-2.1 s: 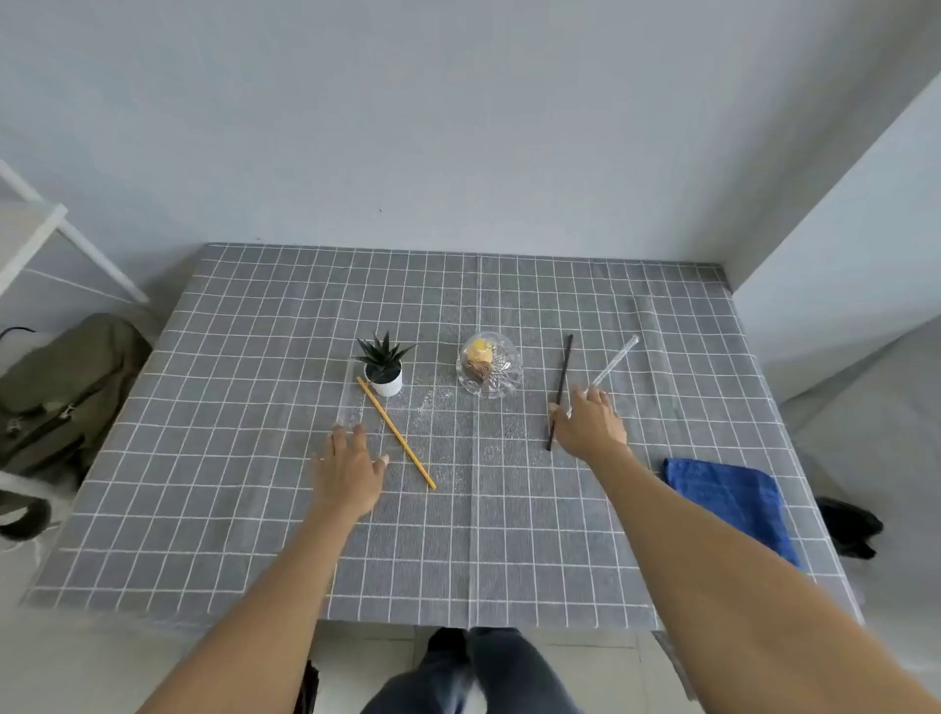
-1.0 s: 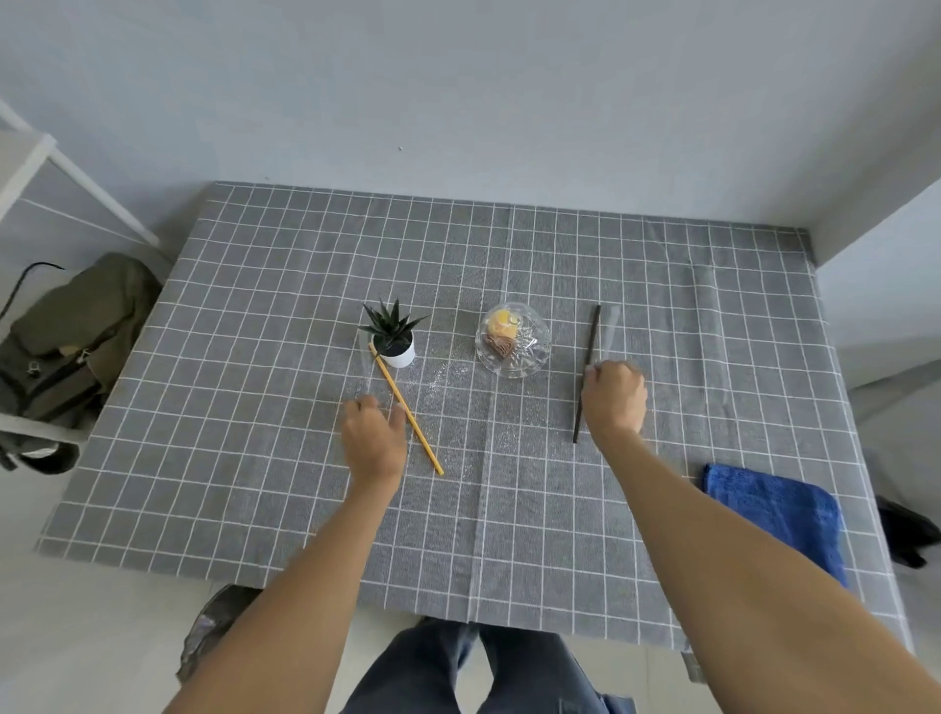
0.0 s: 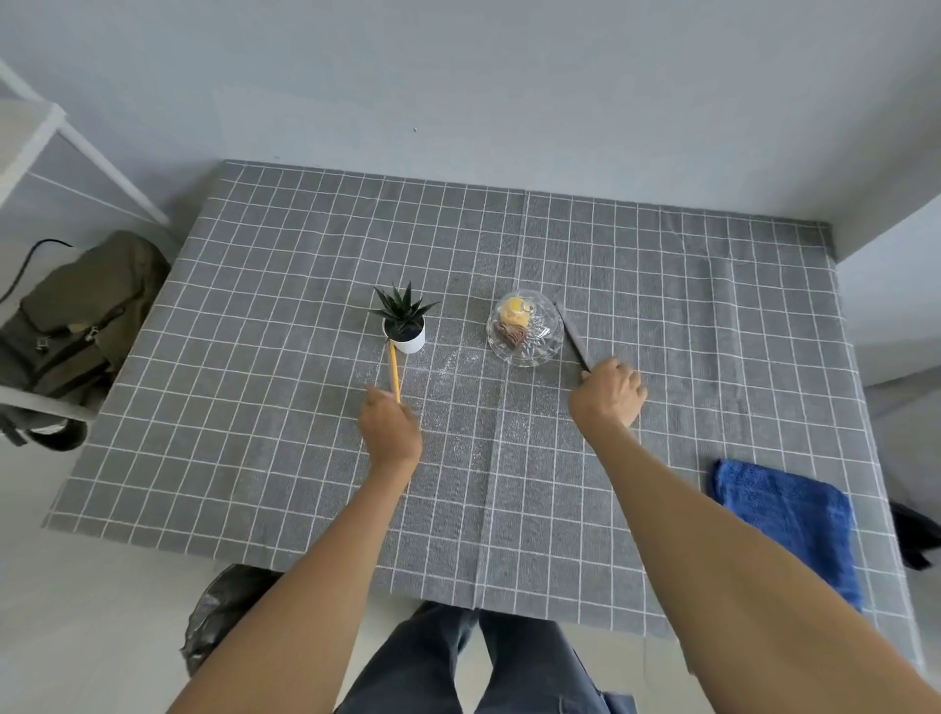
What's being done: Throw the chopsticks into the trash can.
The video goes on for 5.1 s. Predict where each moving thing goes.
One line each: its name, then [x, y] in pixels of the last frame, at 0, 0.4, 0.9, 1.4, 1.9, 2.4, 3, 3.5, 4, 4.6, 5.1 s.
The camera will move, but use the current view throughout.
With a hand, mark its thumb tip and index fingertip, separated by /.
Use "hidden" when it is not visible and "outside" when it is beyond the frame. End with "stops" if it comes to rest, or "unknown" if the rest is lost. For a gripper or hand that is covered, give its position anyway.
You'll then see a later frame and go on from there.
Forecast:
yellow chopstick with clear wrapper: [398, 403] [386, 416] [351, 469] [273, 590] outside outside [187, 709] [230, 675] [233, 680] [259, 659] [259, 659]
dark brown chopstick with clear wrapper: [585, 367] [568, 386] [491, 449] [384, 519] [247, 652] outside [241, 648] [277, 625] [262, 631] [262, 631] hidden
left hand: [400, 406]/[395, 399] [385, 423]/[393, 421] [346, 482]/[354, 473] [265, 614]/[277, 599] outside outside outside/[183, 711] [223, 681]/[225, 677] [223, 684]/[231, 679] [225, 666]/[210, 660] [138, 700]/[119, 684]
right hand: [589, 381]/[613, 367] [577, 396]/[560, 399] [487, 458]/[477, 466] [385, 526]/[379, 546] [255, 662]/[240, 689] outside [245, 654]/[236, 664] [270, 630]/[276, 636] [248, 611]/[283, 596] [250, 610]/[281, 603] [180, 674]/[199, 623]

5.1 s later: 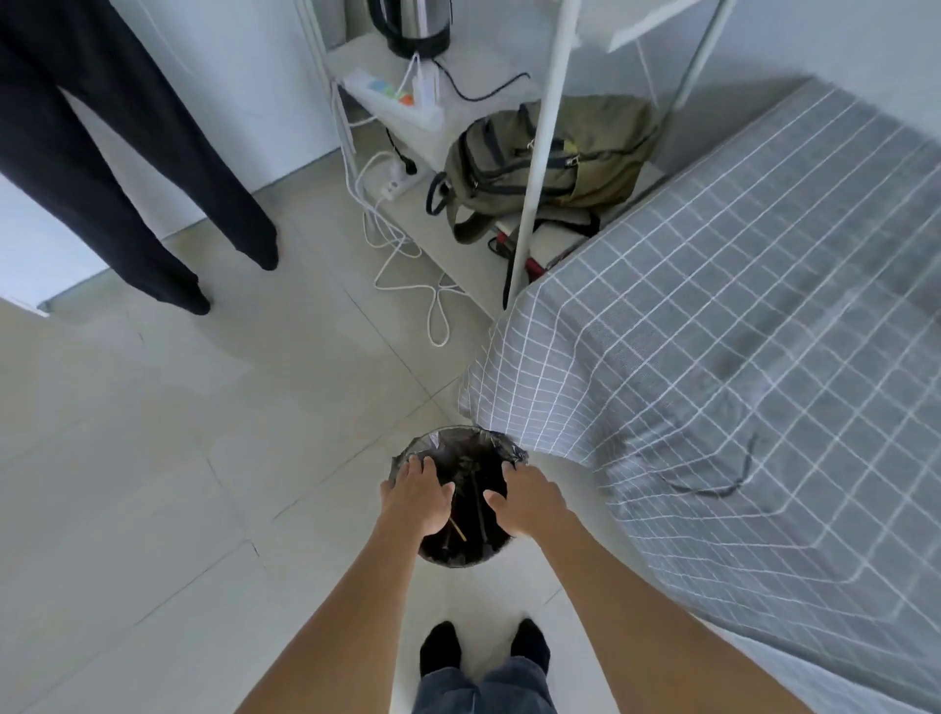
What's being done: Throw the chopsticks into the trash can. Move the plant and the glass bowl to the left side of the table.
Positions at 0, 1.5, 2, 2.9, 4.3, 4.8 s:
small plant in white pot: outside outside outside outside [842, 244] [745, 210]
glass bowl with food: outside outside outside outside outside [830, 196]
left hand: [448, 478]/[425, 450] outside outside outside [878, 268]/[838, 240] [782, 227]/[750, 204]
right hand: [490, 487]/[509, 456] outside outside outside outside [801, 217]/[869, 161]

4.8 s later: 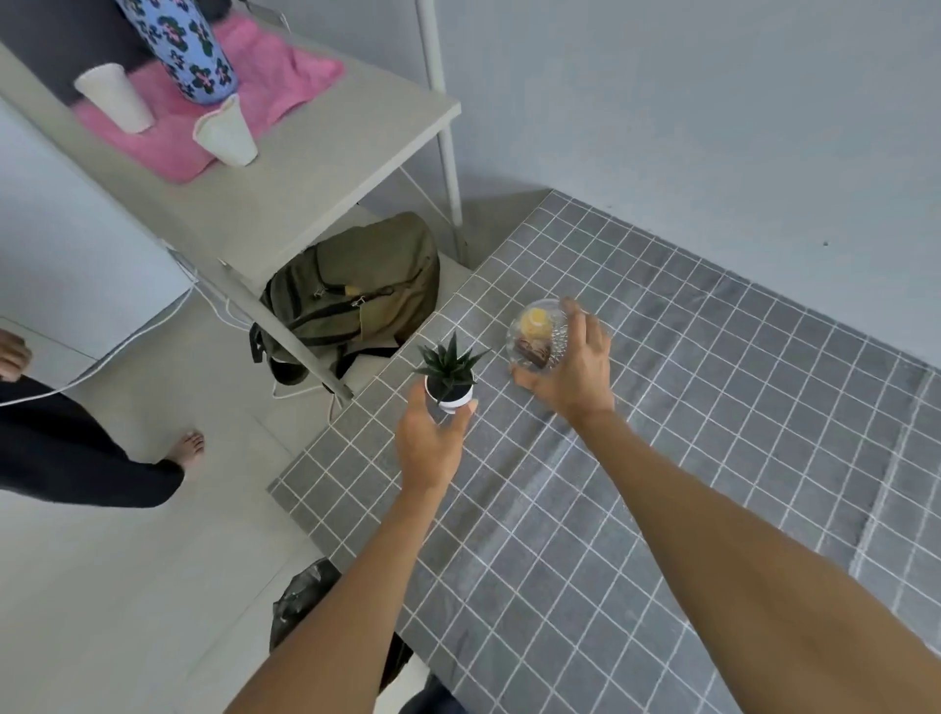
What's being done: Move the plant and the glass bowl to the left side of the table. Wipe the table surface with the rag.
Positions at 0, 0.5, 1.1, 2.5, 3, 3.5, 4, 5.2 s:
left hand: [475, 400]/[449, 378] [487, 402]/[463, 383] [483, 420]/[438, 386] outside/[877, 654] outside outside outside [722, 660]/[678, 528]
right hand: [512, 369]/[562, 305] [509, 358]/[551, 293] [536, 372]/[585, 306] outside outside outside outside [811, 675]/[840, 617]

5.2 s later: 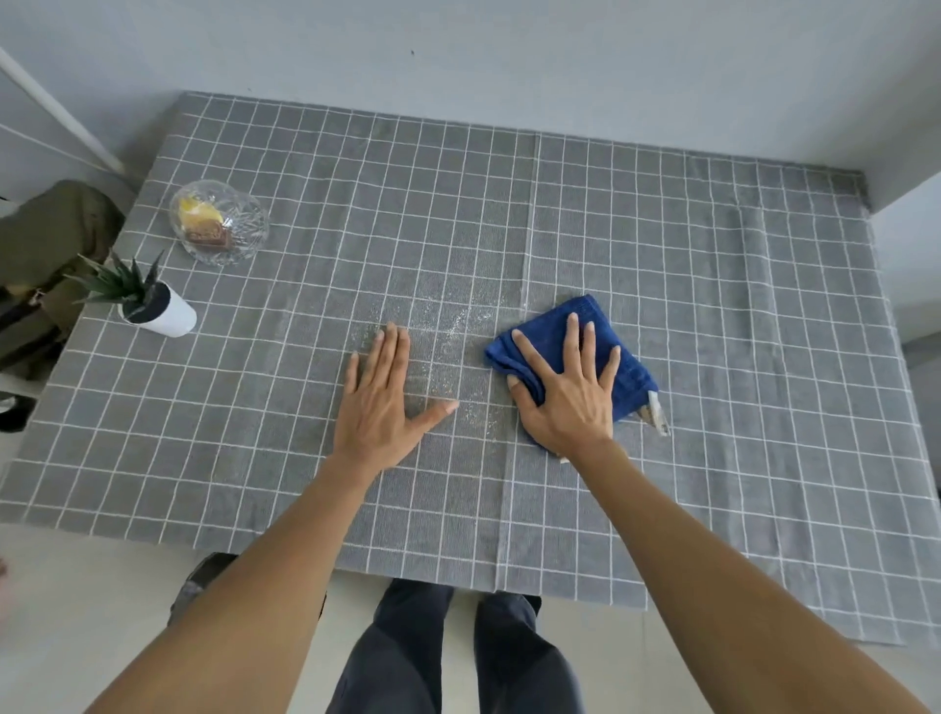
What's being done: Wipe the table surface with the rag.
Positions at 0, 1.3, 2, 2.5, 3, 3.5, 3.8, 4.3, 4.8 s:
blue rag: [573, 368] [586, 363] [569, 406] [584, 405] [625, 404] [611, 417] [578, 423] [642, 398] [602, 320]
left hand: [452, 402]/[398, 331] [524, 431]/[483, 325] [521, 440]/[479, 333] [520, 442]/[477, 335] [518, 442]/[475, 335] [519, 443]/[476, 334] [519, 443]/[476, 335] [519, 432]/[477, 333] [549, 367]/[528, 268]
right hand: [513, 377]/[522, 331] [552, 352]/[560, 320] [535, 393]/[541, 359] [551, 395]/[556, 366] [593, 389]/[603, 361] [582, 409]/[582, 379] [548, 422]/[548, 390] [609, 381]/[617, 359] [571, 312]/[575, 293]

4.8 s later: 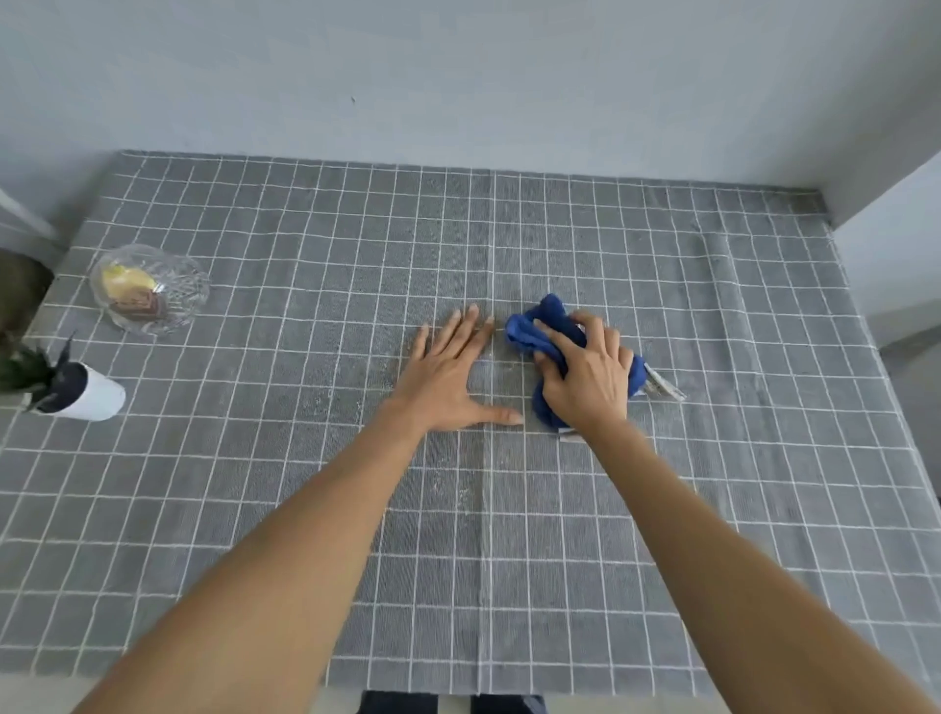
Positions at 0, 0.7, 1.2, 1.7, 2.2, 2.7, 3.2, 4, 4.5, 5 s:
blue rag: [573, 362] [556, 393] [566, 383] [532, 348] [482, 380] [425, 380] [344, 393] [315, 411] [455, 413] [422, 449]
left hand: [521, 419]/[490, 313] [521, 422]/[488, 311] [521, 422]/[487, 310] [431, 358]/[389, 296] [328, 370]/[325, 326] [287, 384]/[283, 340] [256, 392]/[252, 351] [228, 411]/[227, 363] [225, 411]/[227, 364] [266, 447]/[259, 396]
right hand: [541, 356]/[544, 334] [529, 397]/[518, 365] [539, 382]/[531, 358] [498, 336]/[503, 311] [454, 375]/[468, 332] [390, 353]/[415, 321] [319, 409]/[333, 355] [281, 405]/[313, 353] [431, 416]/[458, 363] [397, 443]/[425, 381]

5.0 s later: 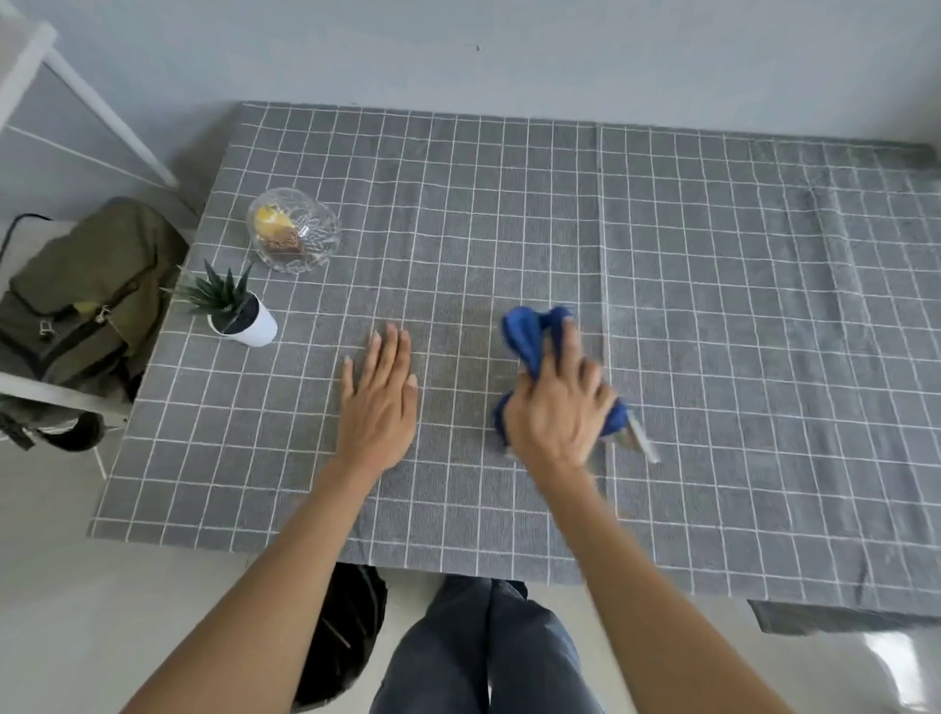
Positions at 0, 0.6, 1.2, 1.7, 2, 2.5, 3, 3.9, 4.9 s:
blue rag: [554, 380] [593, 423] [589, 410] [549, 418] [676, 432] [638, 413] [474, 365] [603, 344] [653, 321]
left hand: [409, 375]/[398, 330] [403, 387]/[395, 341] [409, 400]/[398, 352] [399, 402]/[390, 356] [399, 401]/[393, 355] [400, 401]/[390, 355] [387, 360]/[378, 319] [393, 333]/[384, 290] [352, 317]/[342, 274]
right hand: [530, 374]/[558, 319] [568, 431]/[594, 379] [563, 409]/[590, 355] [530, 431]/[545, 375] [647, 433]/[669, 386] [606, 415]/[616, 363] [444, 377]/[452, 327] [583, 314]/[593, 290] [633, 290]/[652, 270]

